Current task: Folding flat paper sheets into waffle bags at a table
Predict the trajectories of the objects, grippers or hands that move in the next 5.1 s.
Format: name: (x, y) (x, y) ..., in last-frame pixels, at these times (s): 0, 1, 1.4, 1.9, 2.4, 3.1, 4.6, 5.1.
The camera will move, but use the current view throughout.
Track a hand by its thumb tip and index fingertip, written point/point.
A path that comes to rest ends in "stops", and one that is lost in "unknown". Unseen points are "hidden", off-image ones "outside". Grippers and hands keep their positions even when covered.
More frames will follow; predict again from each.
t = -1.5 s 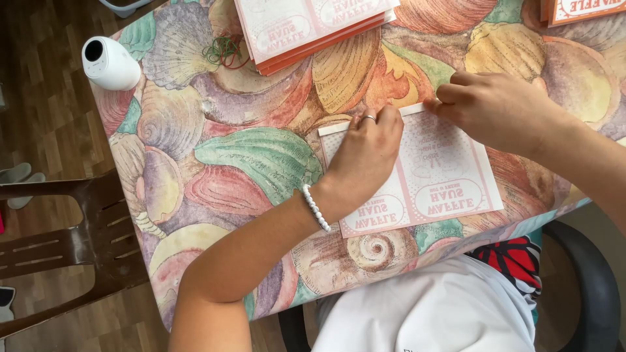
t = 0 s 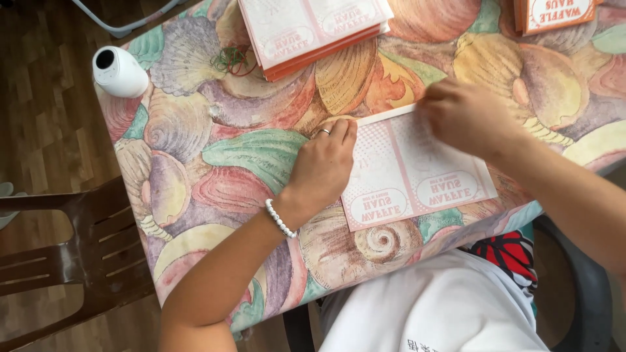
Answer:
orange-printed Waffle Haus paper sheets: (413, 164) (416, 164) (448, 83) (416, 93) (383, 105) (403, 173) (402, 165) (402, 167)
left hand: (342, 148)/(353, 122) (414, 145)/(398, 122) (388, 111)/(346, 131) (364, 115)/(365, 121) (353, 114)/(362, 115) (308, 126)/(306, 126) (338, 150)/(330, 122) (338, 150)/(330, 122)
right hand: (422, 114)/(413, 113) (524, 64)/(502, 45) (550, 120)/(486, 44) (440, 103)/(454, 81) (324, 82)/(331, 32) (337, 107)/(341, 106) (355, 118)/(359, 121) (354, 122)/(358, 126)

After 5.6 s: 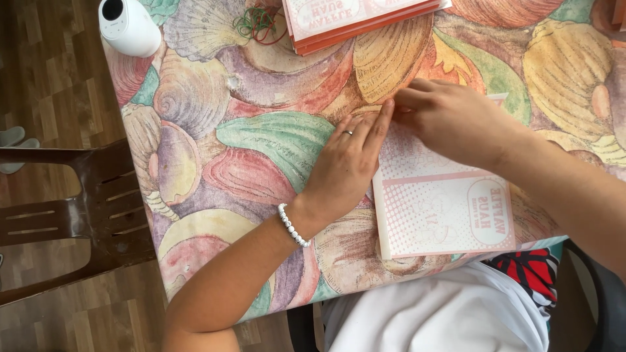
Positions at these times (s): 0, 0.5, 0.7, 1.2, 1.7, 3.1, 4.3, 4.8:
orange-printed Waffle Haus paper sheets: (445, 179) (444, 180) (443, 180) (445, 181) (447, 182) (441, 181) (440, 50) (434, 63)
left hand: (372, 148)/(391, 103) (374, 144)/(392, 109) (378, 145)/(392, 109) (380, 144)/(405, 110) (383, 138)/(414, 109) (383, 124)/(378, 113) (360, 76)/(361, 56) (354, 76)/(359, 61)
right hand: (400, 122)/(401, 123) (501, 101)/(469, 106) (483, 106)/(482, 116) (486, 116)/(438, 105) (487, 115)/(450, 105) (464, 87)/(450, 76) (472, 49)/(472, 30) (477, 67)/(472, 45)

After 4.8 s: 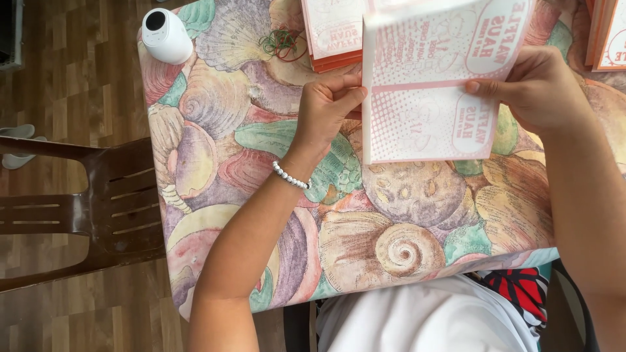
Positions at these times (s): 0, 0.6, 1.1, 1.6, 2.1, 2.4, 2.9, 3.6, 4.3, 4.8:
orange-printed Waffle Haus paper sheets: (435, 84) (408, 118) (414, 130) (437, 118) (433, 122) (433, 124) (430, 136) (433, 153) (434, 159) (434, 148)
left hand: (367, 90)/(371, 78) (357, 68)/(354, 60) (415, 119)/(386, 56) (400, 110)/(397, 92) (405, 114)/(405, 98) (405, 112)/(407, 98) (406, 113)/(409, 107) (407, 121)/(399, 110) (416, 127)/(408, 121) (410, 121)/(404, 113)
right hand: (471, 91)/(467, 72) (491, 130)/(459, 91) (400, 126)/(396, 73) (427, 129)/(436, 84) (433, 122)/(444, 105) (431, 122)/(444, 106) (474, 121)/(478, 85) (480, 119)/(493, 98) (471, 133)/(475, 102) (503, 121)/(501, 73)

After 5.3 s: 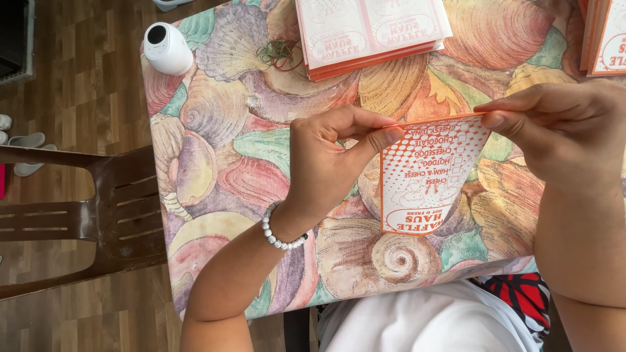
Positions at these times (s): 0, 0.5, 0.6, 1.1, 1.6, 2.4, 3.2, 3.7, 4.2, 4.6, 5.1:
orange-printed Waffle Haus paper sheets: (426, 171) (430, 174) (433, 175) (404, 117) (437, 165) (445, 164) (444, 170) (447, 167) (431, 158) (437, 154) (441, 157)
left hand: (401, 133)/(392, 128) (401, 136)/(391, 129) (400, 136)/(391, 132) (375, 111)/(363, 109) (381, 142)/(385, 131) (393, 190)/(400, 167) (402, 197)/(404, 150) (402, 197)/(406, 149) (402, 194)/(406, 146) (400, 195)/(402, 146) (399, 195)/(401, 145)
right hand: (484, 117)/(491, 104) (482, 112)/(484, 103) (480, 111)/(482, 100) (362, 142)/(387, 149) (418, 181)/(420, 184) (428, 196)/(418, 196) (489, 191)/(465, 184) (480, 191)/(465, 185) (424, 141)/(420, 131) (488, 139)/(482, 126) (478, 195)/(473, 187)

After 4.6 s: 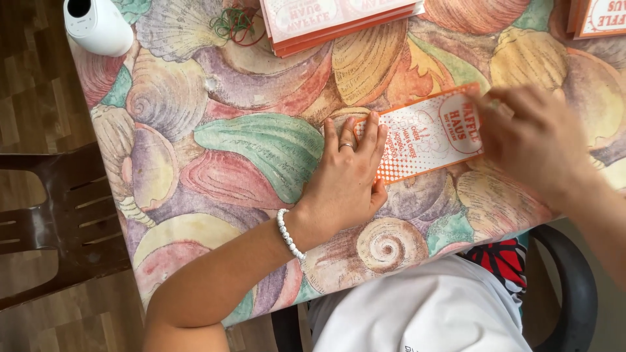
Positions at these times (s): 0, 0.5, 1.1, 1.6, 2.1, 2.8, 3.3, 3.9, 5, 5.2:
orange-printed Waffle Haus paper sheets: (423, 135) (428, 137) (417, 137) (429, 152) (447, 161) outside outside stops
orange-printed Waffle Haus paper sheets: (337, 12) (337, 12) (337, 12) (337, 12) (337, 12) (337, 12) outside outside outside outside
left hand: (384, 180)/(383, 126) (383, 180)/(382, 126) (377, 185)/(379, 131) (382, 182)/(398, 131) (379, 178)/(404, 129) (327, 74)/(322, 37) (292, 14)/outside (280, 24)/(281, 14) (283, 14)/(283, 17) (283, 18)/(284, 13)
right hand: (475, 113)/(468, 99) (466, 175)/(461, 167) (418, 129)/(393, 111) (412, 111)/(407, 103) (431, 115)/(431, 120) outside (332, 6)/(322, 13) (333, 1)/(316, 4) (320, 13)/(312, 11) (319, 13)/(315, 12)

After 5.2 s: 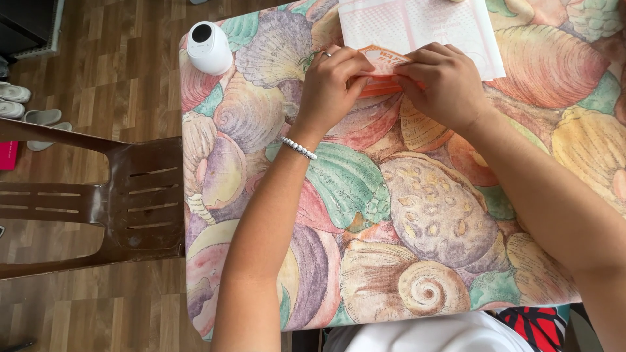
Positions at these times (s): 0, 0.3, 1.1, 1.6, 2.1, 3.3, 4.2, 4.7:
orange-printed Waffle Haus paper sheets: (418, 31) (419, 29) (418, 32) (418, 33) (414, 49) (429, 67) (481, 104) (483, 103)
left hand: (368, 73)/(371, 71) (372, 82)/(350, 56) (374, 75)/(365, 66) (369, 62)/(365, 57) (365, 82)/(348, 47) (363, 45)/(366, 44) (383, 89)/(383, 84) (382, 91)/(382, 84)
right hand: (399, 74)/(395, 73) (402, 67)/(403, 65) (409, 52)/(414, 66) (389, 71)/(399, 56) (406, 82)/(394, 60) (480, 79)/outside (509, 113)/(523, 82) (521, 100)/(533, 75)

